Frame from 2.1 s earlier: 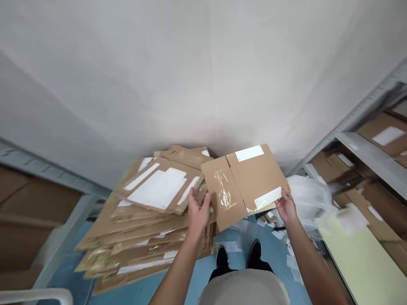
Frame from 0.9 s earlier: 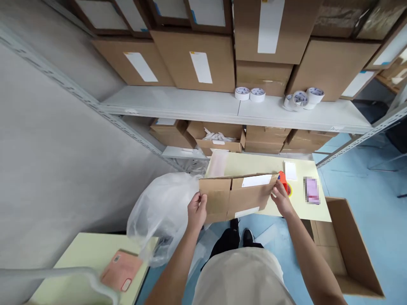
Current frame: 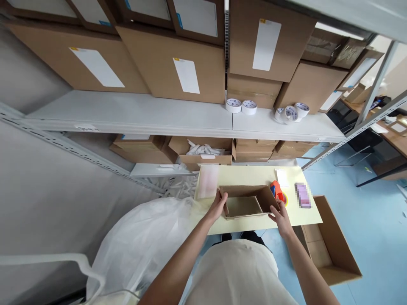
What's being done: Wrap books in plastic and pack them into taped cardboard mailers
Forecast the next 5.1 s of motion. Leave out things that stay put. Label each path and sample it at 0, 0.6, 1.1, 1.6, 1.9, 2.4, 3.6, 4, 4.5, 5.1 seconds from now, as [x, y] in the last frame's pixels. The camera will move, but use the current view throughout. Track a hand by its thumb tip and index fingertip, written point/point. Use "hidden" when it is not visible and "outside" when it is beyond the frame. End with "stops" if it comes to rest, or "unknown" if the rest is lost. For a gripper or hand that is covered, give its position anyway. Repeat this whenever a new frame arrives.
orange and blue tape dispenser: [279, 194] [279, 194] [279, 194] [279, 194] [279, 194] [279, 194] [279, 194] [279, 194] [277, 192] [264, 187]
left hand: [226, 192]/[224, 186] [234, 210]/[234, 201] [229, 204]/[225, 189] [229, 204]/[222, 188] [231, 205]/[227, 190] [231, 195]/[225, 182] [234, 201]/[234, 190] [250, 205]/[249, 190] [255, 207]/[250, 191] [254, 210]/[251, 196]
right hand: [272, 204]/[272, 198] [260, 218]/[258, 203] [263, 201]/[270, 185] [257, 204]/[258, 191] [260, 206]/[262, 193] [258, 199]/[261, 188] [259, 201]/[263, 190] [264, 199]/[266, 187] [269, 196]/[274, 187] [273, 177]/[269, 185]

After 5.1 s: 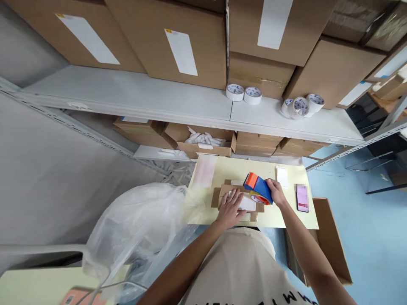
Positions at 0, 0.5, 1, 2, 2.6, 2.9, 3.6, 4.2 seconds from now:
orange and blue tape dispenser: [258, 189] [254, 195] [258, 196] [251, 198] [256, 198] [275, 199] [282, 203] [281, 197]
left hand: [244, 210]/[244, 195] [239, 189]/[245, 190] [226, 189]/[227, 193] [225, 199]/[222, 190] [233, 213]/[235, 186] [232, 211]/[233, 185] [259, 214]/[262, 193] [269, 214]/[266, 191]
right hand: [268, 180]/[263, 187] [261, 183]/[258, 191] [260, 187]/[263, 193] [254, 190]/[256, 196] [260, 190]/[262, 194] [279, 192]/[284, 199] [281, 201]/[289, 204] [280, 202]/[280, 201]

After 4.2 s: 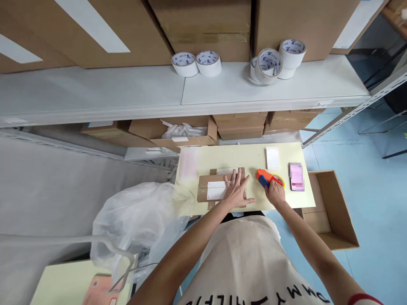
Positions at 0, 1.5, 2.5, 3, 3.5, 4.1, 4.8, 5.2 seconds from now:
small cardboard box: [221, 187] [226, 192] [224, 188] [224, 193] [226, 185] [228, 189] [226, 187] [231, 183]
orange and blue tape dispenser: [269, 180] [275, 187] stops
pink plastic-wrapped book: [188, 165] [188, 165] [188, 165] [188, 165] [188, 165] [188, 165] [178, 168] [198, 176]
left hand: [253, 200]/[250, 176] [202, 185]/[209, 180] [190, 184]/[191, 180] [206, 201]/[204, 191] [217, 203]/[202, 179] [188, 186]/[188, 180] [182, 176]/[183, 173] [185, 190]/[187, 183]
right hand: [268, 185]/[270, 184] [248, 182]/[245, 180] [247, 189]/[251, 182] [242, 199]/[247, 193] [244, 194]/[250, 176] [204, 212]/[199, 193] [202, 215]/[198, 194] [245, 195]/[255, 176]

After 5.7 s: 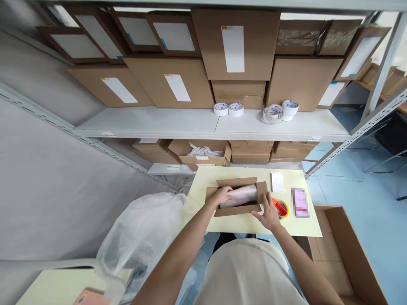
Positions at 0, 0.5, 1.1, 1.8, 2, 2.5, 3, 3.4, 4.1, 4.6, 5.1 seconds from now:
small cardboard box: [238, 197] [236, 195] [236, 194] [237, 194] [237, 194] [237, 195] [238, 207] [230, 208] [230, 207] [233, 208] [235, 208]
orange and blue tape dispenser: [280, 208] [280, 208] [280, 208] [280, 208] [280, 208] [275, 205] [241, 196] [240, 200] [246, 201] stops
left hand: [233, 198]/[234, 192] [201, 201]/[201, 197] [218, 199]/[214, 194] [228, 201]/[229, 189] [235, 204]/[234, 190] [234, 205]/[235, 190] [231, 217]/[237, 201] [224, 202]/[231, 196] [208, 197]/[209, 202] [215, 201]/[212, 194] [229, 224]/[230, 191]
right hand: [252, 210]/[262, 194] [261, 200]/[263, 188] [255, 197]/[253, 185] [252, 197]/[249, 188] [254, 198]/[253, 188] [272, 213]/[273, 210] [248, 187]/[256, 198] [243, 190]/[253, 200] [248, 193]/[258, 202] [247, 195]/[255, 205] [246, 195]/[255, 205]

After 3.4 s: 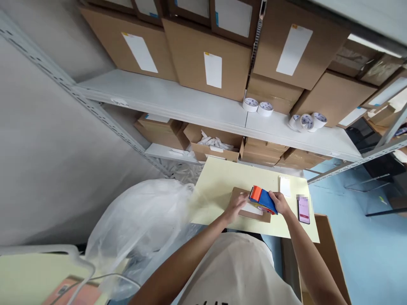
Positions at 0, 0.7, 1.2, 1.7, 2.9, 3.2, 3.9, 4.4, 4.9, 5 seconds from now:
small cardboard box: [250, 206] [250, 205] [249, 206] [252, 207] [249, 202] [248, 202] [248, 202] [249, 202] [242, 197] [241, 196]
orange and blue tape dispenser: [263, 200] [267, 202] [263, 203] [264, 202] [292, 212] [289, 211] [282, 210] stops
left hand: [248, 200]/[250, 194] [225, 192]/[225, 197] [229, 197]/[224, 189] [245, 221]/[247, 188] [267, 223]/[270, 201] [267, 221]/[269, 208] [246, 201]/[239, 189] [237, 198]/[234, 194] [232, 190]/[230, 187] [231, 189]/[228, 186]
right hand: [269, 190]/[275, 201] [270, 194]/[279, 204] [267, 196]/[275, 207] [267, 195]/[274, 206] [289, 205]/[295, 214] [280, 204]/[280, 208] [281, 218]/[279, 209] [263, 216]/[267, 200] [257, 197]/[259, 192] [255, 198]/[257, 193]

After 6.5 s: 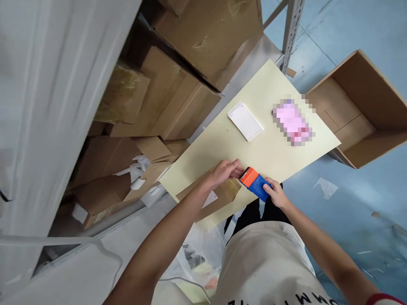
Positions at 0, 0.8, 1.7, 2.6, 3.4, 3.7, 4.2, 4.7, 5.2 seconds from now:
small cardboard box: [209, 197] [211, 193] [205, 199] [205, 186] [205, 188] [201, 185] [190, 189] [190, 188] [199, 192]
orange and blue tape dispenser: [256, 183] [256, 205] [247, 210] [227, 165] [258, 213] [242, 187] [229, 167] [244, 197] [222, 163]
left hand: [245, 161]/[245, 172] [228, 173]/[225, 176] [229, 193]/[230, 182] [213, 167]/[204, 152] [209, 163]/[202, 153] [189, 174]/[169, 168] [199, 177]/[186, 163] [198, 176]/[184, 163] [211, 180]/[188, 163]
right hand: [262, 184]/[263, 189] [260, 199]/[259, 210] [250, 203]/[249, 212] [230, 167]/[232, 151] [267, 223]/[258, 199] [248, 197]/[245, 173] [236, 172]/[224, 157] [253, 203]/[246, 183] [227, 164]/[219, 156]

